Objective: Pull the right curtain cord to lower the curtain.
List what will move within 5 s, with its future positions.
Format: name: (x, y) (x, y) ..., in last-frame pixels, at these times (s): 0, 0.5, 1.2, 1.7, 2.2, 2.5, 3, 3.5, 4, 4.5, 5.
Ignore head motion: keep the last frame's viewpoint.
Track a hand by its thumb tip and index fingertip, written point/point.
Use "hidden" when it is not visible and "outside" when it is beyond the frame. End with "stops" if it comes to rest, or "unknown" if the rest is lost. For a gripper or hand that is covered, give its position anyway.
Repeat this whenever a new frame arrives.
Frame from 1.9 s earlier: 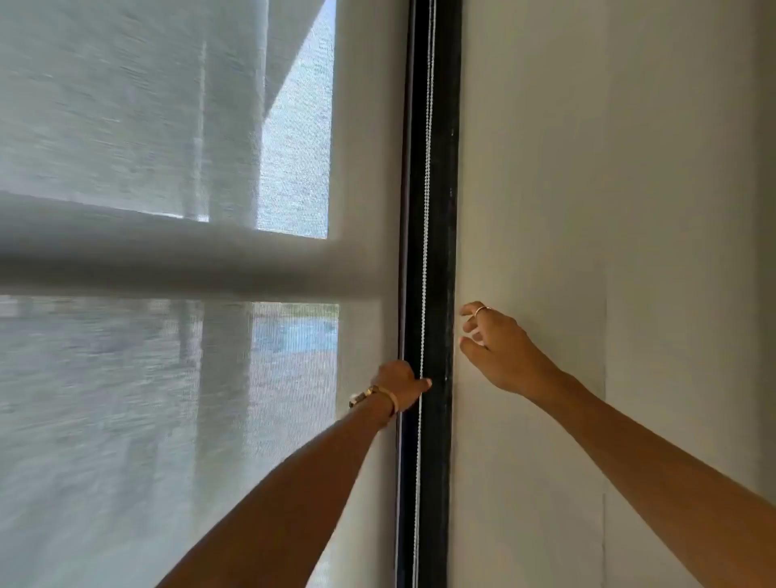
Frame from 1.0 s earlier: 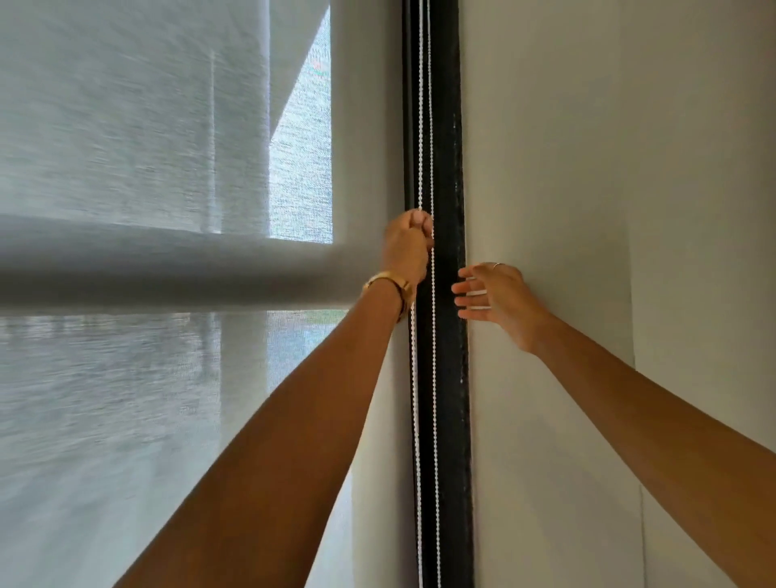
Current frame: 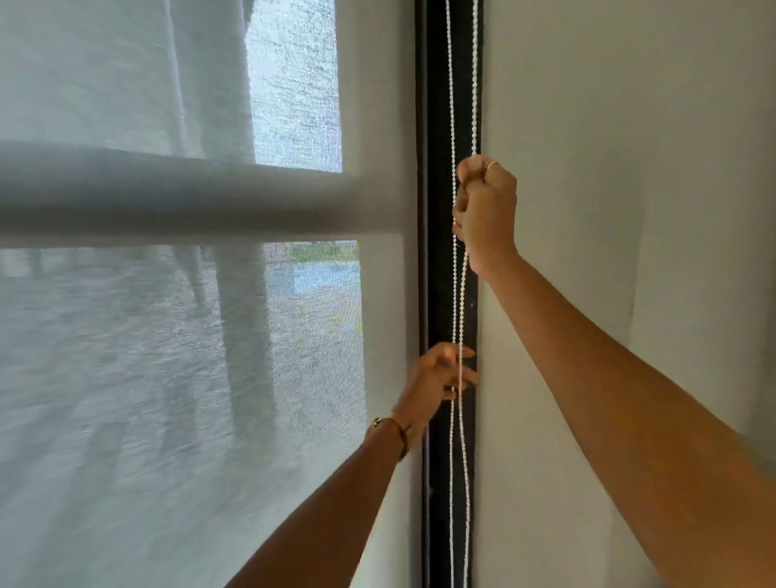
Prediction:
white beaded cord loop: (463, 279) (437, 279) (424, 283) (442, 274) (434, 299) (422, 281) (432, 288) (449, 280) (431, 299) (445, 246) (453, 283)
grey roller blind: (209, 279) (177, 264) (157, 281) (142, 272) (158, 282) (161, 273) (163, 271) (163, 245) (166, 216) (170, 198) (135, 136)
left hand: (456, 350)/(474, 359) (436, 127)/(472, 139) (428, 298)/(445, 318) (418, 318)/(438, 334) (440, 176)/(468, 171) (417, 239)/(436, 240) (438, 387)/(455, 402) (415, 270)/(440, 276) (438, 177)/(465, 175) (448, 275)/(457, 282) (455, 406)/(465, 413)
right hand: (476, 181)/(459, 183) (433, 404)/(417, 428) (461, 160)/(422, 188) (448, 245)/(426, 239) (441, 407)/(427, 424) (474, 344)/(446, 343) (436, 184)/(404, 185) (457, 316)/(446, 325) (441, 391)/(431, 414) (488, 176)/(459, 184) (465, 199)/(444, 189)

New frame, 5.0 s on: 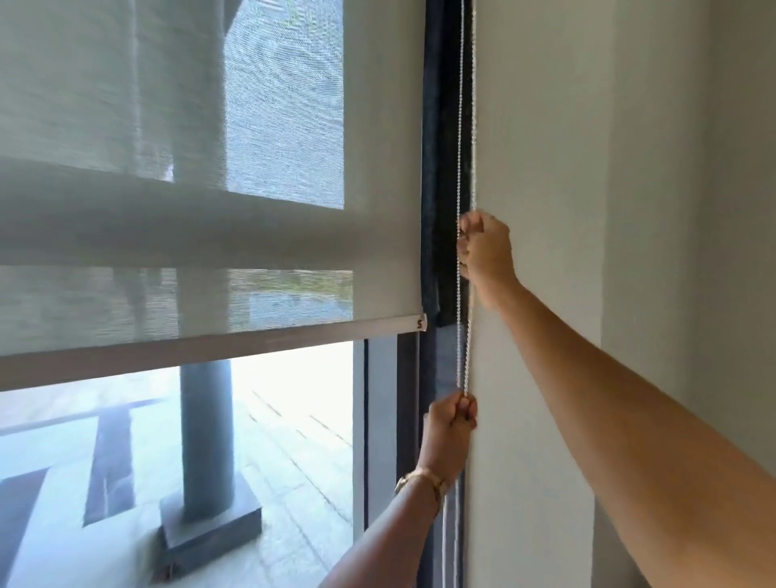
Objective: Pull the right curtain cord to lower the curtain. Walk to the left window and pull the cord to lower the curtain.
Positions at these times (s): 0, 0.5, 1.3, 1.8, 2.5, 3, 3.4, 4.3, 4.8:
white beaded cord loop: (469, 309) (475, 283) (484, 293) (473, 286) (458, 324) (381, 369) (381, 369) hidden hidden
grey roller blind: (209, 176) (213, 150) (233, 128) (236, 119) (219, 129) (219, 129) (219, 129) hidden hidden
left hand: (462, 419)/(474, 423) (446, 285)/(466, 294) (480, 264)/(505, 255) (465, 280)/(488, 276) (448, 303)/(472, 293) (411, 433)/(419, 407) unknown
right hand: (473, 242)/(459, 233) (477, 317)/(470, 320) (484, 361)/(481, 379) (468, 371)/(460, 392) (458, 401)/(441, 410) (453, 456)/(443, 438) unknown

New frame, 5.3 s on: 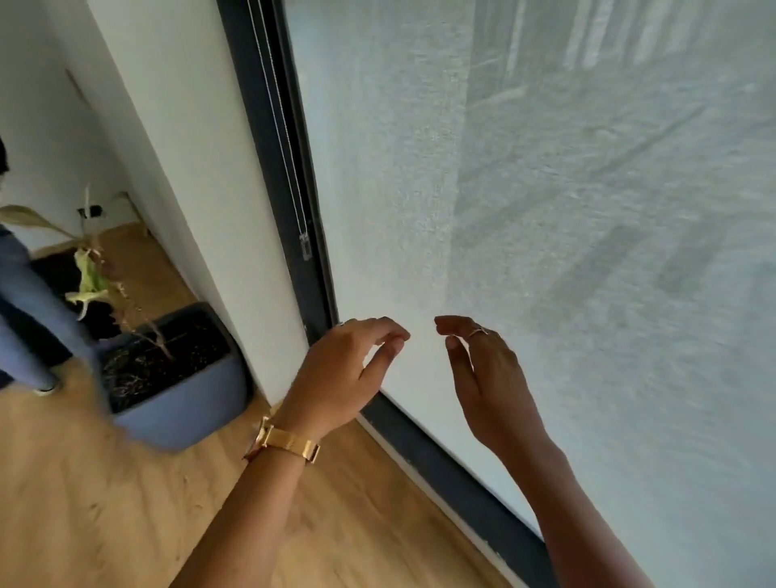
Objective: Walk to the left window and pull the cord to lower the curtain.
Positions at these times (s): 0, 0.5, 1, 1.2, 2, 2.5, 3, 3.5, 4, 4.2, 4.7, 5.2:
white beaded cord loop: (281, 121) (281, 121) (281, 121) (281, 121) (281, 121) outside (200, 25) outside (209, 15) (202, 12) (231, 47) (246, 39)
grey roller blind: (552, 255) (552, 255) (552, 255) (552, 255) (552, 255) outside (282, 24) outside (293, 1) (267, 11) (315, 33) (299, 33)
left hand: (402, 342)/(410, 335) (272, 194)/(281, 195) (254, 140)/(261, 132) (258, 104)/(263, 95) (253, 66)/(249, 46) outside/(234, 12) (238, 24)/(236, 34) outside outside (218, 13)/(212, 12) (262, 113)/(256, 113) outside
right hand: (455, 341)/(435, 321) (311, 208)/(305, 200) (267, 125)/(262, 122) (266, 77)/(261, 75) outside outside outside outside (240, 65)/(229, 75) (255, 66)/(256, 80) outside (259, 34)/(242, 35)

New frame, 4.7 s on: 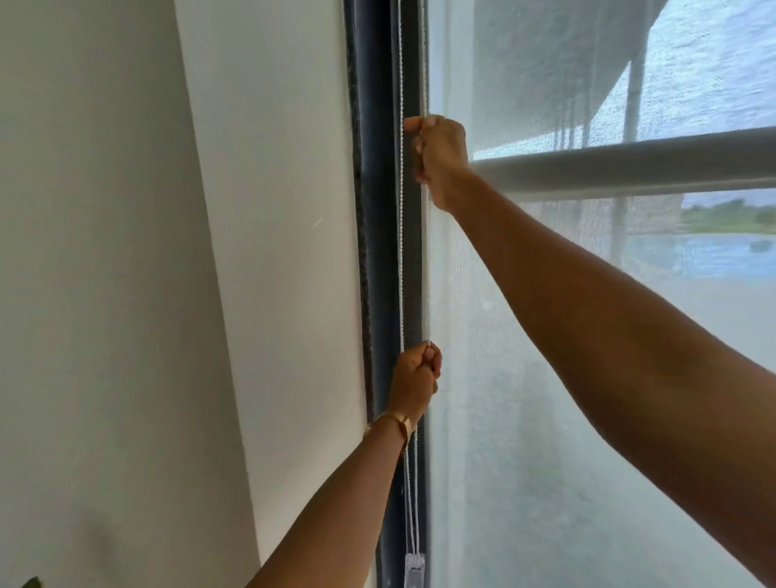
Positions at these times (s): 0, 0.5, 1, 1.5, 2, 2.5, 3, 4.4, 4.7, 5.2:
white beaded cord loop: (424, 285) (427, 269) (408, 265) (413, 268) (440, 275) (411, 270) (416, 270) (414, 250) (417, 249) (421, 244)
grey roller blind: (606, 267) (589, 268) (594, 265) (608, 252) (621, 249) (625, 229) (620, 211) (607, 120) (591, 113) (604, 77)
left hand: (424, 365)/(437, 371) (390, 202)/(420, 213) (403, 194)/(421, 196) (414, 316)/(425, 334) (401, 232)/(419, 229) (410, 167)/(437, 163) (419, 274)/(437, 280) (410, 177)/(429, 177) (411, 237)/(426, 234) (416, 317)/(431, 308)
right hand: (430, 129)/(404, 132) (437, 263)/(423, 266) (429, 317)/(409, 328) (414, 158)/(390, 162) (447, 238)/(433, 243) (419, 329)/(406, 346) (434, 130)/(400, 139) (420, 333)/(416, 344) (448, 252)/(417, 265) (423, 118)/(397, 118)

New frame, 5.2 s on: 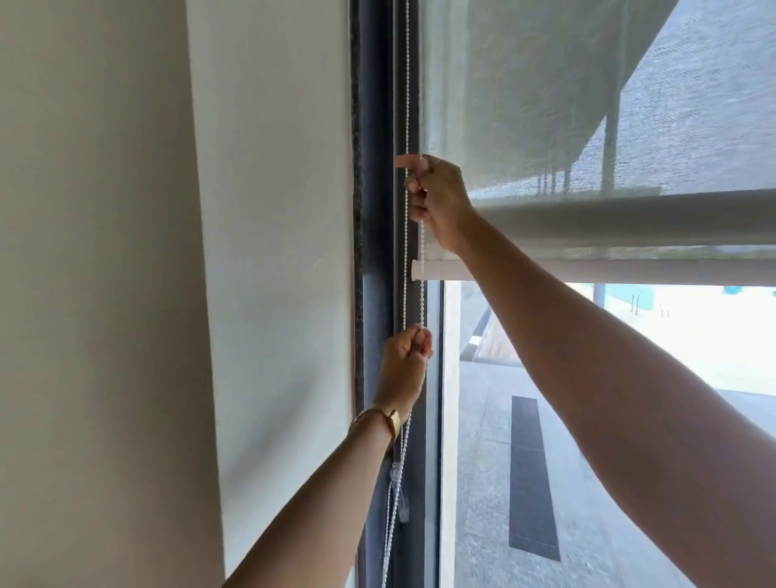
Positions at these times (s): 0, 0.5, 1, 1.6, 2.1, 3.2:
white beaded cord loop: (421, 291) (433, 287) (453, 291) (444, 270) (427, 267) (412, 326)
grey roller blind: (600, 141) (603, 126) (621, 104) (634, 87) (609, 99) (561, 137)
left hand: (412, 363)/(429, 355) (404, 313)/(427, 319) (414, 205)/(440, 216) (420, 174)/(436, 171) (415, 187)/(439, 195) (412, 252)/(427, 263)
right hand: (424, 167)/(399, 167) (443, 186)/(433, 180) (455, 237)/(447, 247) (443, 293)/(438, 282) (425, 265)/(421, 273) (413, 456)/(395, 465)

